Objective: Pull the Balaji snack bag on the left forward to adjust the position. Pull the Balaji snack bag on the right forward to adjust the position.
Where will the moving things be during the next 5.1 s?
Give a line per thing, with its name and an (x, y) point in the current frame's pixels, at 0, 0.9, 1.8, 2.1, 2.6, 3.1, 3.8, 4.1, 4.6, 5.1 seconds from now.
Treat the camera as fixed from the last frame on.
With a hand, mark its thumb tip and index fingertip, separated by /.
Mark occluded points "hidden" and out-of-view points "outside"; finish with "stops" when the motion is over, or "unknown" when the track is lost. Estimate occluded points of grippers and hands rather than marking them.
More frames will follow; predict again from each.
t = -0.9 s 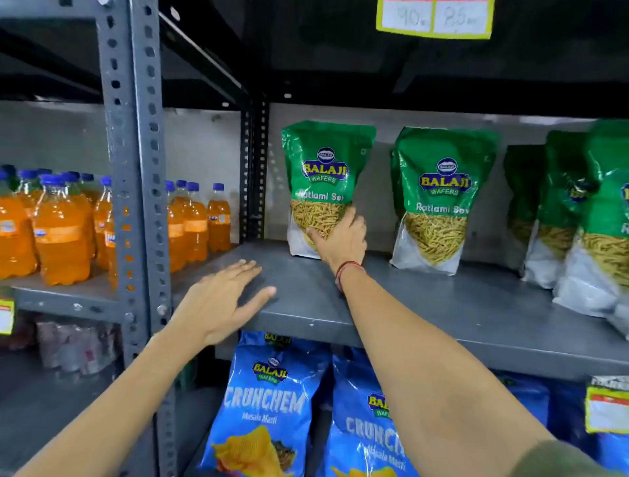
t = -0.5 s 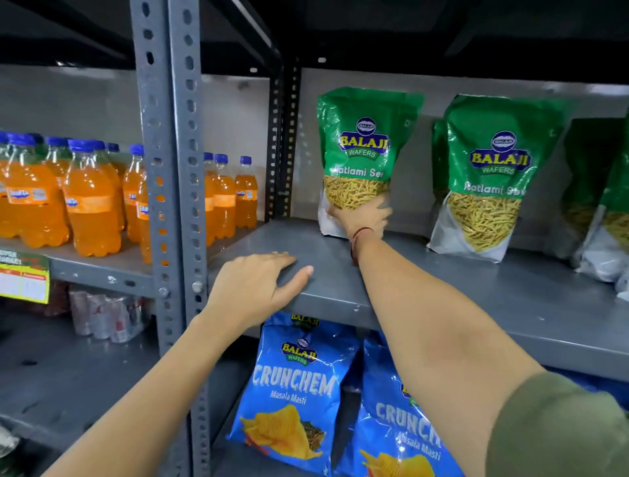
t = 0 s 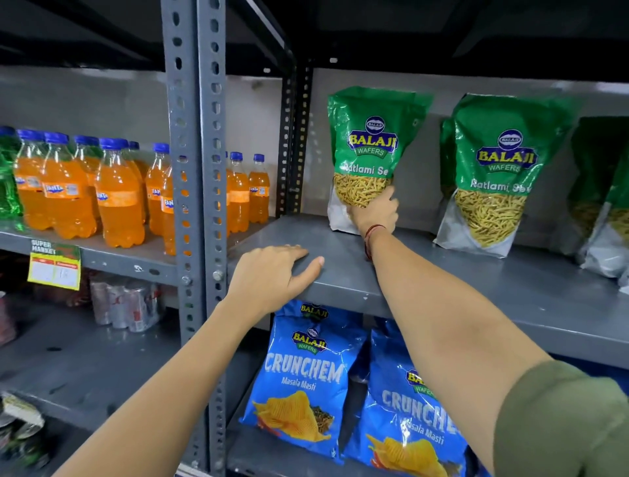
green Balaji Ratlami Sev bag: (499, 175) (499, 175) (499, 175) (499, 175) (499, 175) (502, 173) (494, 173) (497, 173) (517, 173) (567, 174)
left hand: (322, 259)/(308, 253) (326, 286)/(295, 253) (326, 291)/(301, 257) (326, 290)/(299, 256) (360, 253)/(344, 243) (486, 300)/(439, 295) (480, 296)/(437, 297) (478, 296)/(438, 296) (483, 298)/(437, 295) (512, 329)/(439, 301)
right hand: (348, 205)/(384, 194) (345, 227)/(389, 206) (331, 237)/(394, 190) (330, 231)/(394, 190) (409, 201)/(458, 179) (473, 231)/(527, 220) (461, 217)/(524, 209) (466, 218)/(522, 211) (482, 227)/(550, 216) (526, 258)/(608, 234)

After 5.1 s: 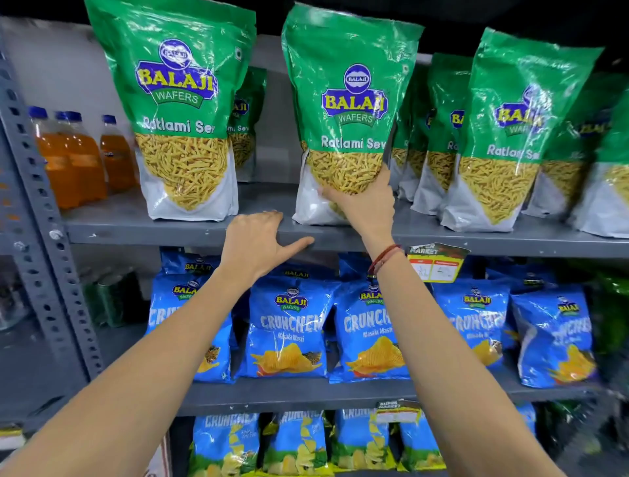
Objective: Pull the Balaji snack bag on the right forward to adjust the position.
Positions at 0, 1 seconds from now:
right hand: (319, 185)/(376, 164) (311, 195)/(391, 156)

